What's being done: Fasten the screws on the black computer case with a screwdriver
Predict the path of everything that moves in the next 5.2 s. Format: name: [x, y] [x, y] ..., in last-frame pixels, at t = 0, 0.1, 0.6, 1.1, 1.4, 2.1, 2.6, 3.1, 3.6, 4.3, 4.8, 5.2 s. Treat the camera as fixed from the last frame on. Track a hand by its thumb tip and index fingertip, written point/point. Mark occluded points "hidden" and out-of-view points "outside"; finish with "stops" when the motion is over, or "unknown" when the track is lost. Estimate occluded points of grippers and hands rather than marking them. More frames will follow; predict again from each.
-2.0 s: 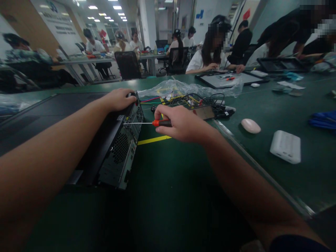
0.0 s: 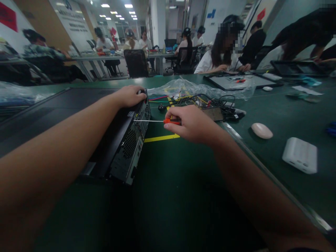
right hand: [166, 126]/[168, 125] [165, 123]/[168, 126] [168, 127]/[166, 121] [168, 128]/[168, 124] [168, 128]/[168, 124] [168, 127]/[167, 126] [166, 128]/[163, 120] [167, 127]/[166, 122] [166, 127]/[166, 122] [164, 124]/[166, 127] [168, 126]/[165, 121] [167, 126]/[165, 121]

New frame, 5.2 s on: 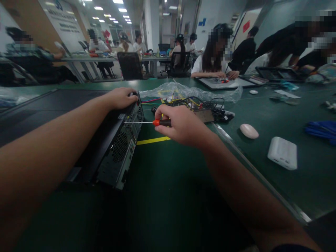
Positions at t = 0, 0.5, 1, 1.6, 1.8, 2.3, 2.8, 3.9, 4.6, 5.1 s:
right hand: [158, 127]/[156, 122] [158, 127]/[157, 122] [157, 126]/[157, 123] [155, 125]/[157, 123] [159, 127]/[158, 120] [158, 126]/[159, 122] [156, 125]/[159, 126] [158, 129]/[159, 124] [158, 129]/[159, 125] [158, 129]/[161, 128]

